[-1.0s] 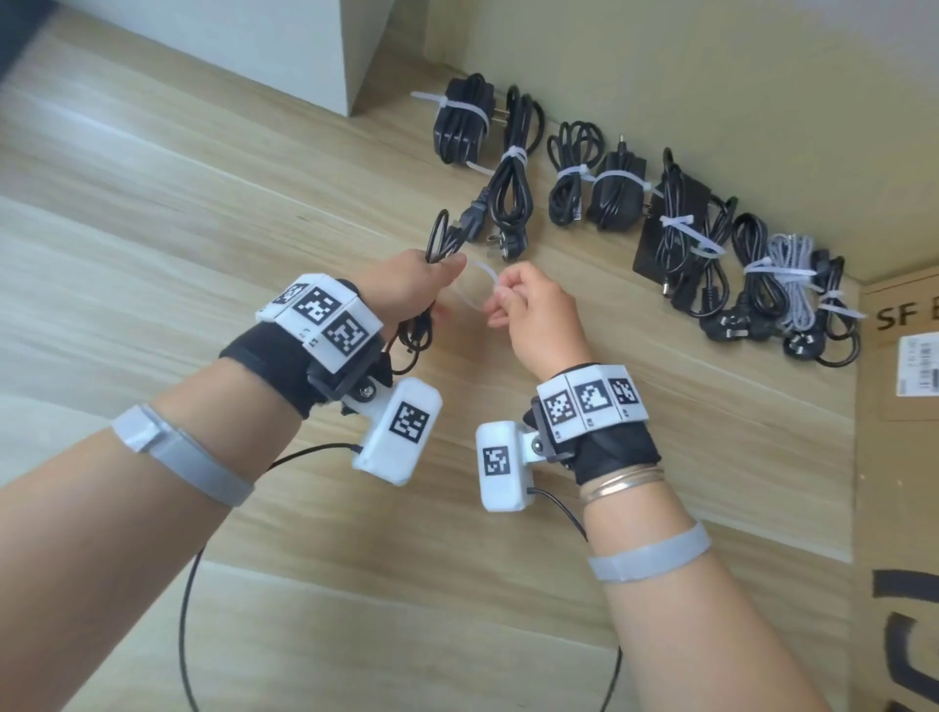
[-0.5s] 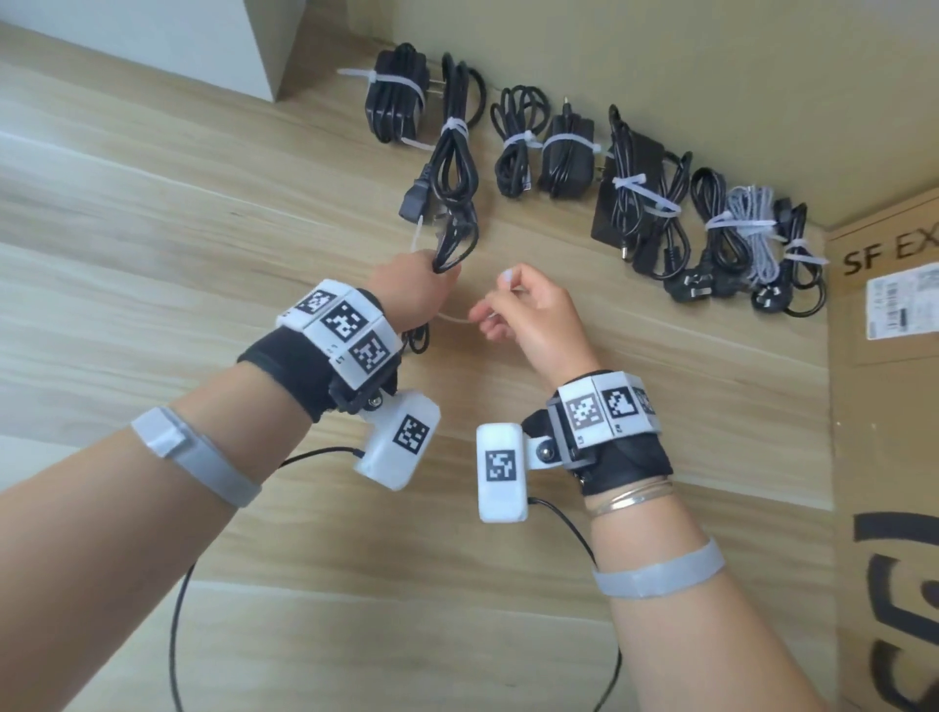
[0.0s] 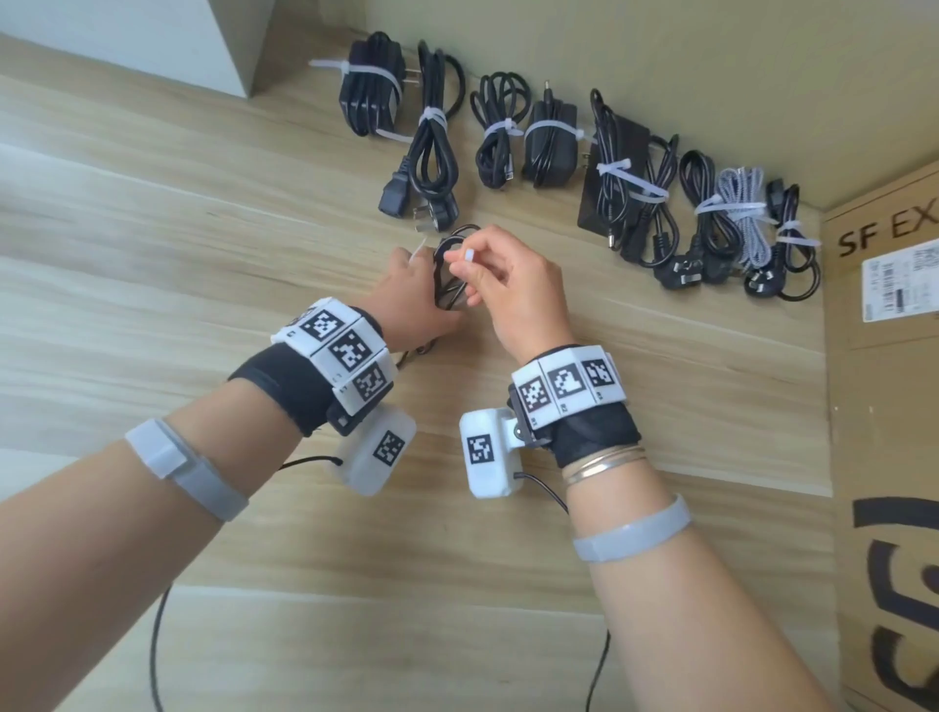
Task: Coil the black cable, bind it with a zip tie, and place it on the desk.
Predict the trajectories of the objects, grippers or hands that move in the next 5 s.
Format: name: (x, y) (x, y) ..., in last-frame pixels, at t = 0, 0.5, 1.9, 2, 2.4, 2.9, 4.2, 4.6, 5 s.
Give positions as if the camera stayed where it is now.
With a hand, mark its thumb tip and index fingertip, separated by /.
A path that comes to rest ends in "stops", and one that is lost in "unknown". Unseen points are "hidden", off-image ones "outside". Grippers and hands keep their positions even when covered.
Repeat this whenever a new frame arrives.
thin coiled black cable: (445, 288) (439, 296) (448, 303) (448, 304) (441, 302) (440, 300) (438, 309) (450, 313) (474, 329)
white zip tie: (458, 267) (443, 268) (444, 279) (439, 274) (444, 275) (446, 274) (490, 300) (458, 297) (483, 323)
left hand: (463, 311)/(437, 261) (431, 290)/(448, 221) (450, 249)/(443, 277) (445, 247)/(442, 278) (430, 259)/(424, 288) (435, 256)/(422, 290) (455, 298)/(447, 297) (467, 312)/(455, 305) (478, 330)/(471, 325)
right hand: (457, 263)/(463, 266) (442, 269)/(449, 277) (452, 277)/(435, 276) (456, 277)/(439, 280) (460, 276)/(446, 283) (458, 274)/(446, 281) (562, 297)/(556, 332) (460, 287)/(468, 318) (493, 304)/(507, 335)

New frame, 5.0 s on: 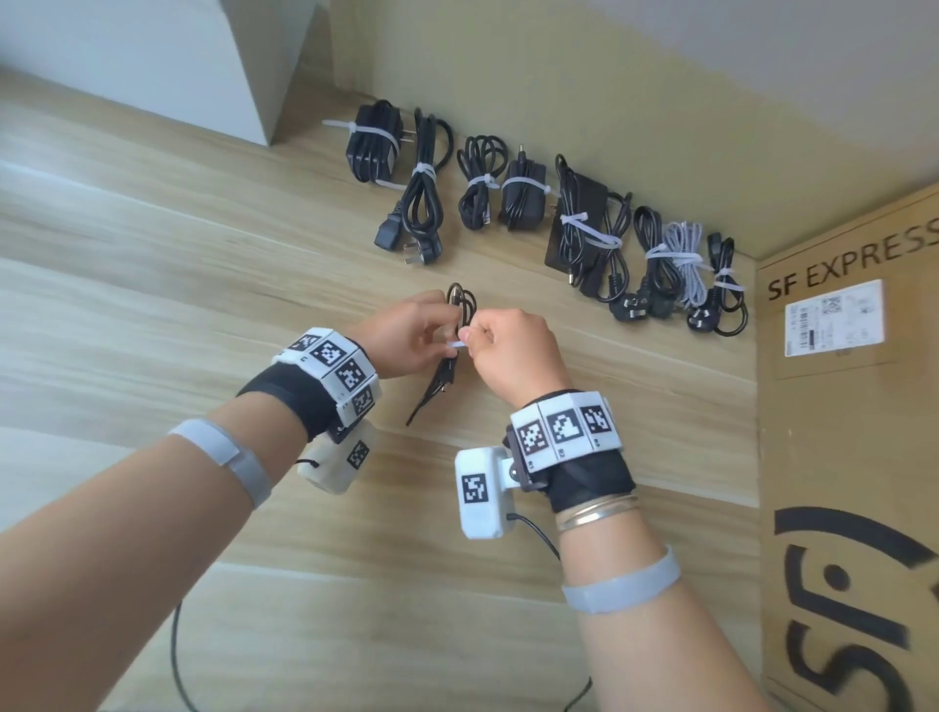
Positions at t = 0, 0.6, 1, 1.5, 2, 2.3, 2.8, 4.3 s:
thin coiled black cable: (449, 348) (482, 346) (526, 362) (544, 359) (552, 376) (554, 381) (553, 382) (563, 370)
white zip tie: (456, 344) (499, 344) (534, 345) (555, 343) (555, 352) (557, 360) (559, 362) (577, 361)
left hand: (453, 349)/(447, 345) (501, 342)/(482, 338) (479, 315)/(494, 314) (505, 372)/(524, 395) (538, 337)/(535, 352) (540, 349)/(535, 352) (541, 341)/(539, 343) (543, 375)/(521, 384)
right hand: (465, 328)/(475, 354) (507, 340)/(496, 348) (530, 360)/(532, 334) (553, 355)/(552, 327) (557, 363)/(558, 333) (557, 369)/(550, 357) (558, 372)/(551, 362) (568, 361)/(593, 352)

